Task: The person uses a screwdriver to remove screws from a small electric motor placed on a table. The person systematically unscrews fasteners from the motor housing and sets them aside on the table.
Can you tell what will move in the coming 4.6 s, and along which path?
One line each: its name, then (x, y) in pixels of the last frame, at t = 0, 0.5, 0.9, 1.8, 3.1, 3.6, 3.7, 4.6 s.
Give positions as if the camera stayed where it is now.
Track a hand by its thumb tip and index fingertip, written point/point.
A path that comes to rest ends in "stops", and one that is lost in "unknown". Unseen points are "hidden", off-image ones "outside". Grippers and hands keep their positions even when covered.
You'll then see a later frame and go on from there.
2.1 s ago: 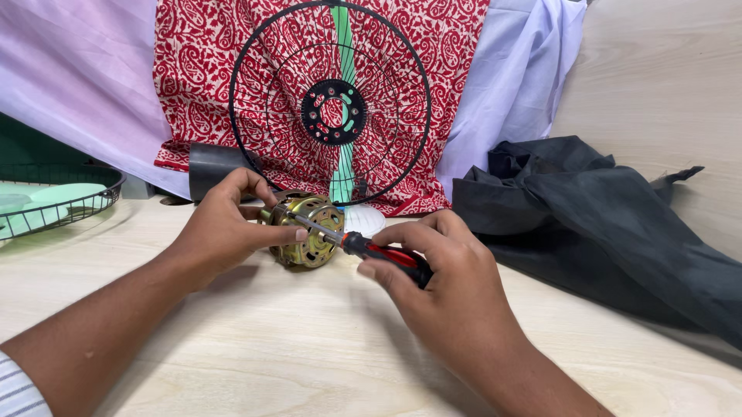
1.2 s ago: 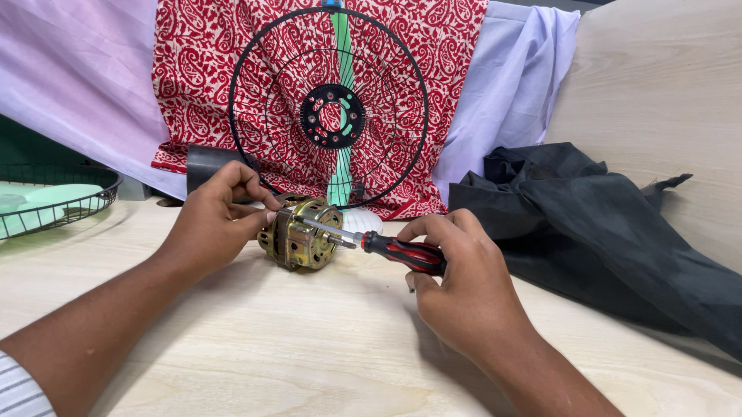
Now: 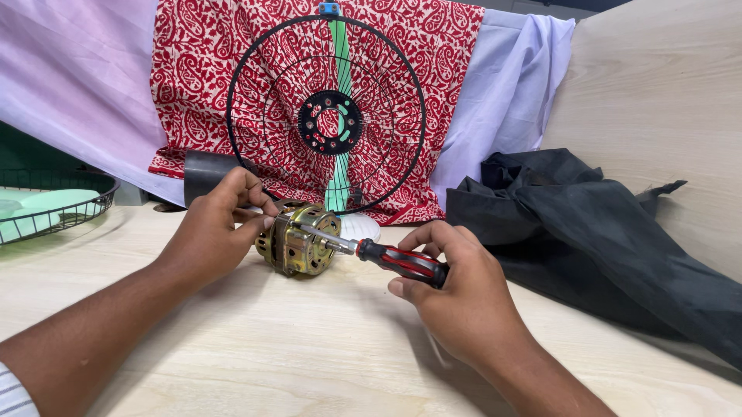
right hand: (382, 278)/(398, 241) (398, 264)/(399, 237) (400, 247)/(393, 264) (391, 274)/(405, 236) (400, 260)/(402, 233) (391, 281)/(412, 246) (389, 273)/(403, 242) (395, 257)/(399, 257)

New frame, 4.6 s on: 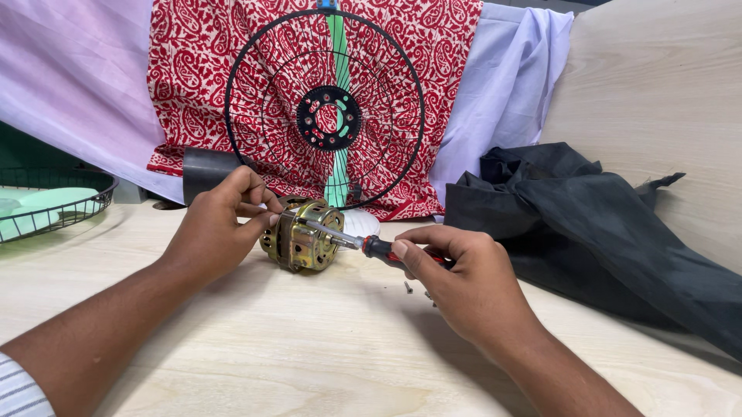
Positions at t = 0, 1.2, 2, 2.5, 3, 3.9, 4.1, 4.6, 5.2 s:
brass-colored electric motor: (301, 235) (304, 236) (290, 227) (304, 221) (324, 263) (310, 241) stops
red and black screwdriver: (378, 248) (406, 217) (351, 231) (360, 230) (368, 213) (401, 209) (405, 236) (400, 239) (396, 241)
left hand: (270, 215)/(250, 207) (322, 243)/(271, 216) (271, 201)/(308, 215) (286, 204)/(312, 215) (320, 274)/(318, 232) (342, 255)/(273, 223) (290, 206)/(280, 199) (288, 231)/(289, 216) (289, 226)/(293, 212)
right hand: (392, 248)/(396, 248) (413, 222)/(404, 246) (318, 227)/(324, 246) (331, 228)/(334, 237) (343, 254)/(340, 218) (408, 221)/(408, 192) (412, 255)/(409, 218) (412, 259)/(418, 227) (412, 265)/(416, 234)

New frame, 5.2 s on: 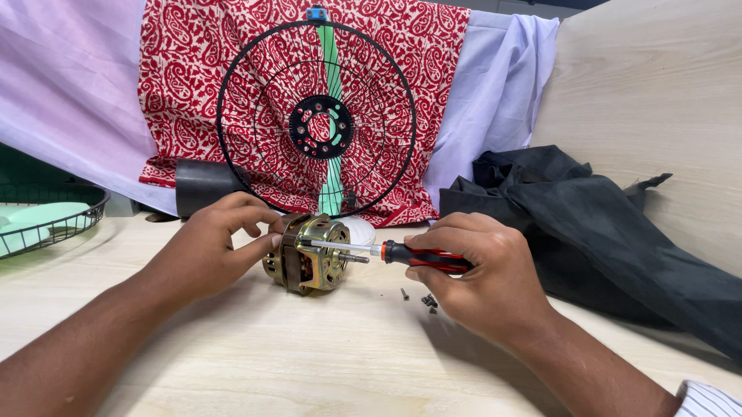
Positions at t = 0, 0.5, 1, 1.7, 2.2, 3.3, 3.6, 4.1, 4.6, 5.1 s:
red and black screwdriver: (395, 253) (395, 247) (395, 256) (396, 245) (397, 238) (399, 238) (400, 241) (398, 239) (398, 241) (395, 246)
right hand: (412, 276)/(414, 245) (414, 267)/(413, 239) (412, 272)/(416, 249) (424, 249)/(422, 234) (425, 246)/(428, 227) (429, 249)/(436, 225) (432, 221)/(428, 233) (428, 234)/(438, 225) (431, 219)/(428, 238) (417, 260)/(431, 242)

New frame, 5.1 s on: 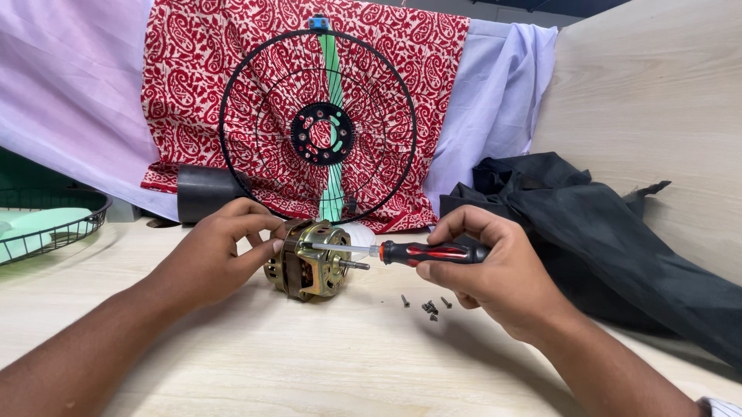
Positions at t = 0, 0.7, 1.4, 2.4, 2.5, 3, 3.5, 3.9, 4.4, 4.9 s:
right hand: (418, 267)/(431, 248) (412, 263)/(417, 246) (408, 282)/(404, 251) (410, 279)/(411, 249) (417, 268)/(409, 262) (416, 285)/(402, 245) (411, 269)/(407, 253) (404, 282)/(398, 252) (415, 271)/(405, 249) (415, 285)/(401, 248)

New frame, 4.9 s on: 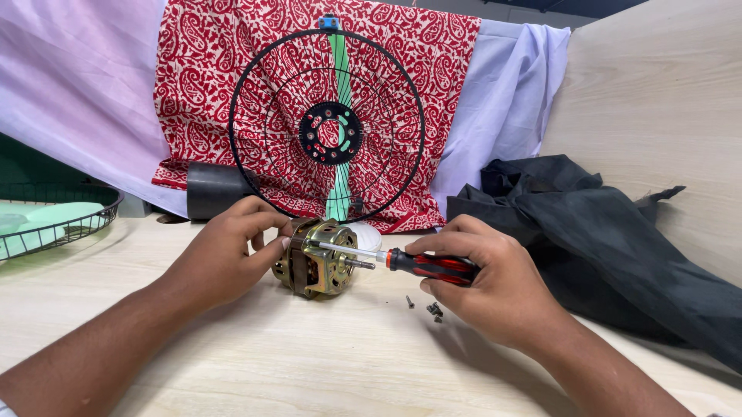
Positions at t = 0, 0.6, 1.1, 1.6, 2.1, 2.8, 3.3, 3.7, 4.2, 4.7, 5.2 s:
right hand: (423, 286)/(410, 247) (414, 290)/(409, 253) (424, 278)/(416, 254) (404, 289)/(414, 264) (423, 270)/(419, 246) (419, 259)/(417, 257) (407, 272)/(418, 251) (419, 272)/(422, 256) (415, 269)/(416, 260) (411, 271)/(412, 261) (414, 292)/(406, 251)

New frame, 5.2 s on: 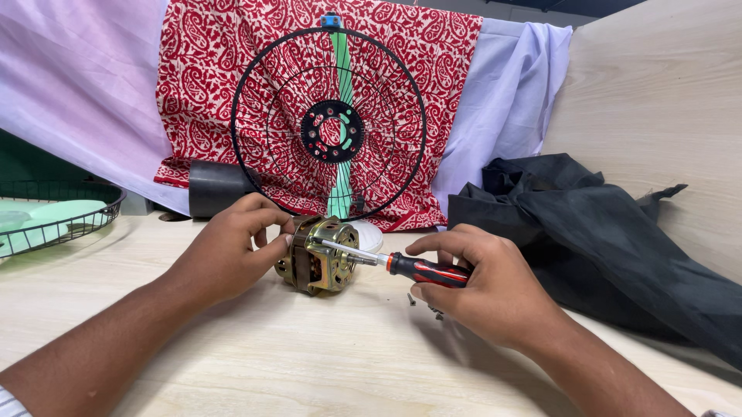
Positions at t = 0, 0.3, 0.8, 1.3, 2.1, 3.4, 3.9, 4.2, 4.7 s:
red and black screwdriver: (401, 264) (401, 266) (401, 263) (401, 264) (402, 265) (402, 262) (402, 261) (388, 268) (383, 260)
right hand: (415, 291)/(408, 250) (417, 274)/(411, 260) (417, 287)/(411, 261) (424, 291)/(406, 256) (429, 284)/(403, 257) (432, 284)/(414, 252) (434, 278)/(412, 249) (409, 297)/(405, 260) (398, 290)/(419, 256)

